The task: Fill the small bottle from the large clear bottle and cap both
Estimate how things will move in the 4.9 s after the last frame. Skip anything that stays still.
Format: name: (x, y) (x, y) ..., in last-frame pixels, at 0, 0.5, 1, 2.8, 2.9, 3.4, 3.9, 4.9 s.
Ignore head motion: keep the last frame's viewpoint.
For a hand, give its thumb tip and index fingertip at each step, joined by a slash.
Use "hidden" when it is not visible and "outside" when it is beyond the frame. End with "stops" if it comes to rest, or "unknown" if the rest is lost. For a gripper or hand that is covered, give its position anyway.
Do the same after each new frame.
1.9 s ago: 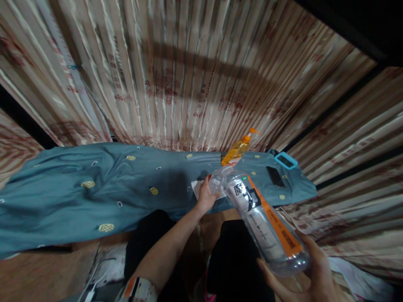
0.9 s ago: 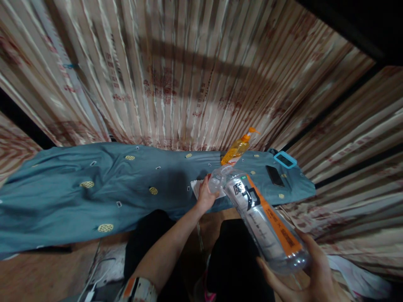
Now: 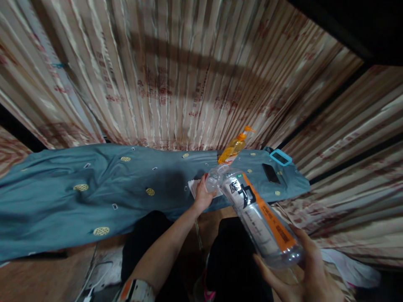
right hand: (260, 255)/(293, 226) (262, 255)/(293, 225) (260, 254)/(293, 226) (263, 254)/(294, 228) (264, 254)/(295, 229) (264, 253)/(293, 229) (264, 253)/(293, 226) (266, 248)/(294, 221)

